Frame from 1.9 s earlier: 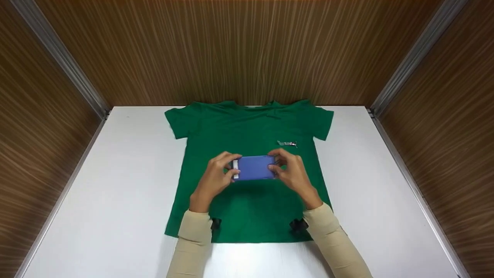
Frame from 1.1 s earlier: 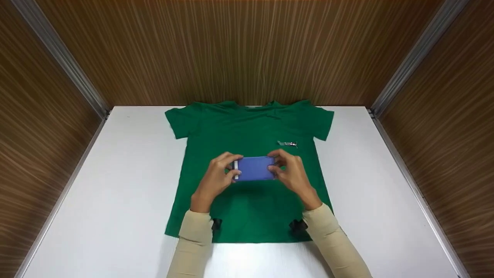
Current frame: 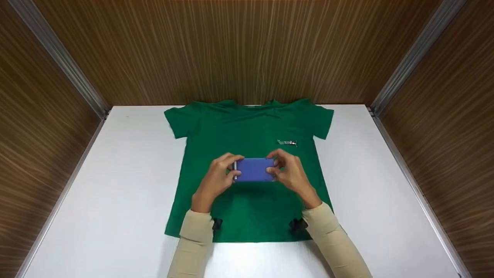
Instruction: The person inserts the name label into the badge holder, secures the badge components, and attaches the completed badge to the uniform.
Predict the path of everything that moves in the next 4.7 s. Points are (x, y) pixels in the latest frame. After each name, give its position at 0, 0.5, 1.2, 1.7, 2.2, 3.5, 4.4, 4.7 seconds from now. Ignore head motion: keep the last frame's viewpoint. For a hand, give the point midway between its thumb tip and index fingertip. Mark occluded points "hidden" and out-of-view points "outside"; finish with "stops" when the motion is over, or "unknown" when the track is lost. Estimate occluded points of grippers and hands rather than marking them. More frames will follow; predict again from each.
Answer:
left hand: (247, 162) (247, 162) (247, 162) (247, 162) (246, 162) (258, 168) (254, 169) (254, 168)
right hand: (271, 162) (271, 161) (271, 162) (271, 162) (271, 162) (267, 158) (274, 155) (277, 151)

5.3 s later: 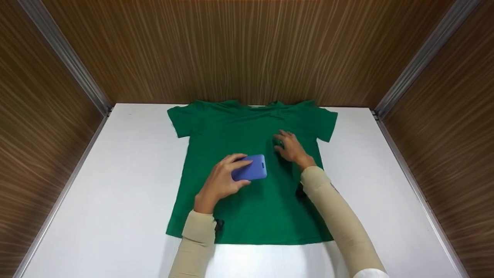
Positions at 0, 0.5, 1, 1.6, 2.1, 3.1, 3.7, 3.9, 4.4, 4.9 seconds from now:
metal badge clip with clear strap: (285, 144) (281, 143) (285, 145) (285, 146) (284, 145) (286, 157) (281, 166) (278, 168) (275, 169) (271, 169)
right hand: (279, 140) (285, 144) (289, 142) (289, 144) (285, 143) (288, 155) (283, 164) (280, 166) (276, 168) (274, 169)

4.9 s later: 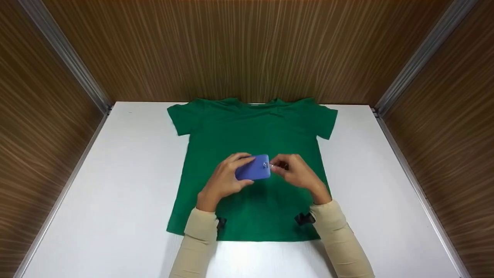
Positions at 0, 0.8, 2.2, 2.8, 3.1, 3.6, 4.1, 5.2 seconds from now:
blue badge holder with name label: (253, 168) (253, 169) (260, 171) (257, 175) (257, 178) (258, 182) (256, 181) (251, 180)
metal badge clip with clear strap: (271, 166) (265, 164) (264, 167) (263, 173) stops
right hand: (274, 166) (270, 164) (269, 167) (266, 171) stops

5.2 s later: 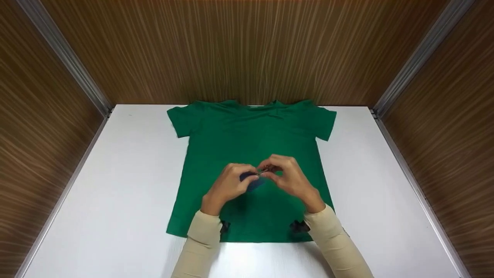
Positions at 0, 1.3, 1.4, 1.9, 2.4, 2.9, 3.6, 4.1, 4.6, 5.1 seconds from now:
blue badge holder with name label: (250, 181) (247, 181) (247, 181) (247, 186) (242, 197) (242, 198) (248, 183) (251, 184) (250, 183) (250, 188)

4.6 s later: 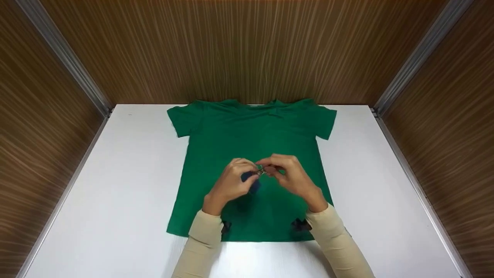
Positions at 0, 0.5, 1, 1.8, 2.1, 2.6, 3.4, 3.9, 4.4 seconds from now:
blue badge holder with name label: (250, 182) (250, 188) (255, 186) (259, 189) (255, 192) (262, 194) (257, 190) stops

